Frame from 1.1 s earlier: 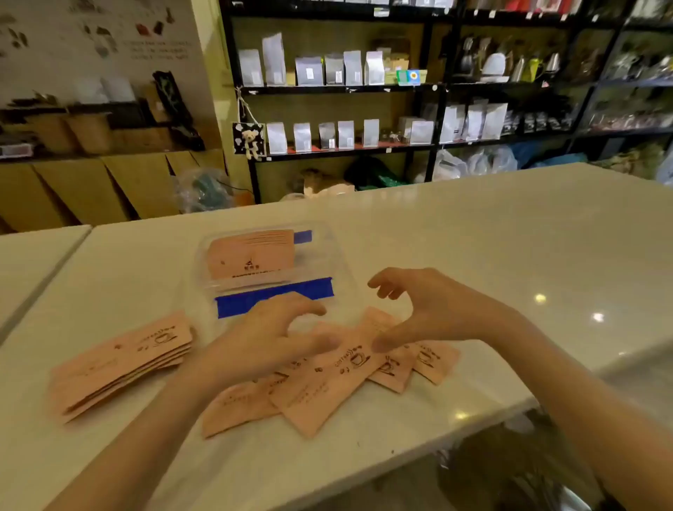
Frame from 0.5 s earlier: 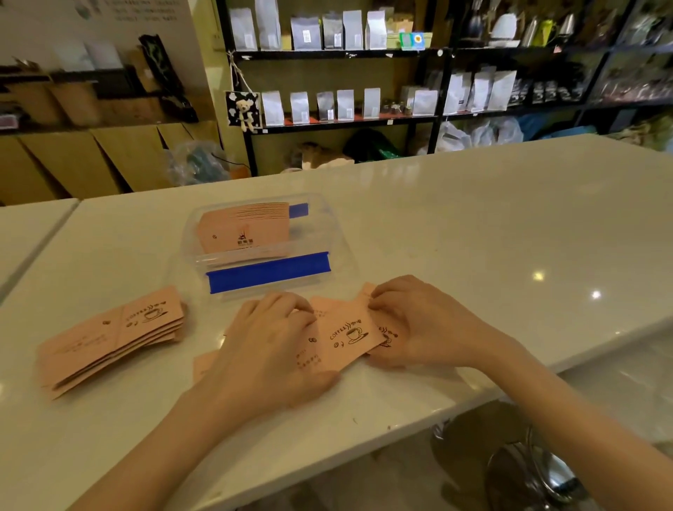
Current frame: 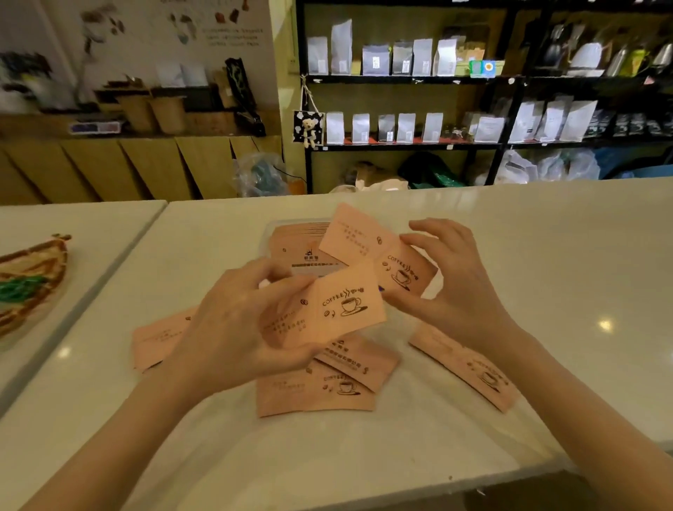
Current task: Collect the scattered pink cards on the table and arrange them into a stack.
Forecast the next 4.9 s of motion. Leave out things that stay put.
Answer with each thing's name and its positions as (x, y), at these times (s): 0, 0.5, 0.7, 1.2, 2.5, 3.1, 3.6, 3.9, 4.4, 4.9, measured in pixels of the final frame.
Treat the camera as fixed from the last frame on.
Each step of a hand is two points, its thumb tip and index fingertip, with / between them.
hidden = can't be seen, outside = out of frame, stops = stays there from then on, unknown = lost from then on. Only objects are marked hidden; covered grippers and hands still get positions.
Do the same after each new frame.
pink card with coffee cup print: (324, 308) (179, 318) (151, 334) hidden hidden hidden hidden hidden hidden hidden
pink card with coffee cup print: (376, 251) (190, 270) (165, 298) (174, 327) hidden hidden hidden hidden hidden hidden
pink card with coffee cup print: (314, 392) (314, 392) (314, 392) (314, 392) (254, 333) (158, 346) hidden hidden hidden hidden
pink card with company logo: (357, 360) (357, 360) (357, 360) (357, 360) (292, 271) (168, 315) (179, 331) stops
pink card with coffee cup print: (465, 367) (465, 367) (465, 367) (465, 367) (465, 367) (465, 367) (465, 367) (465, 367) (465, 367) (460, 354)
left hand: (323, 352)/(319, 277) (185, 349)/(184, 282) (177, 355)/(165, 300) (192, 364)/(184, 283) (237, 360)/(228, 302) (154, 351)/(156, 302) (196, 346)/(183, 273) (321, 326)/(306, 250) (436, 359)/(442, 293) (446, 366)/(447, 306)
right hand: (381, 290)/(393, 233) (205, 306)/(209, 242) (185, 327)/(185, 269) (194, 346)/(190, 287) (301, 311)/(308, 244) (185, 340)/(186, 281) (197, 351)/(196, 281) (288, 313)/(286, 252) (457, 377)/(453, 305) (477, 389)/(478, 333)

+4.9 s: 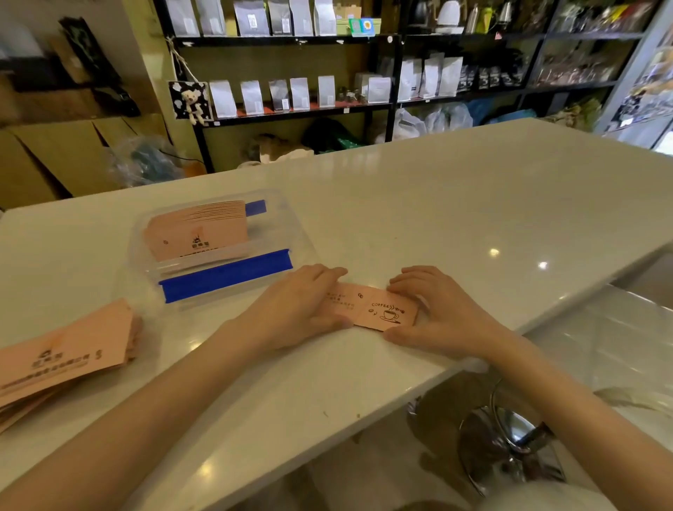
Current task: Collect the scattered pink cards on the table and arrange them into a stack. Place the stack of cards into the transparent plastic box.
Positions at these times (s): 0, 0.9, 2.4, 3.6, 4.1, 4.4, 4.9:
pink card with coffee cup print: (368, 307) (137, 263) (70, 361) hidden hidden hidden hidden
stack of pink cards: (59, 366) (59, 366) (80, 376) (201, 325) (206, 323) (203, 322) (200, 329)
left hand: (356, 321)/(350, 266) (125, 295)/(76, 209) (17, 393)/(29, 350) (182, 354)/(160, 296) (189, 347)/(138, 292) (183, 349)/(146, 294) (170, 358)/(158, 317)
right hand: (383, 334)/(381, 284) (176, 294)/(153, 231) (84, 370)/(75, 345) (226, 344)/(210, 274) (223, 340)/(230, 267) (226, 337)/(227, 265) (237, 334)/(226, 297)

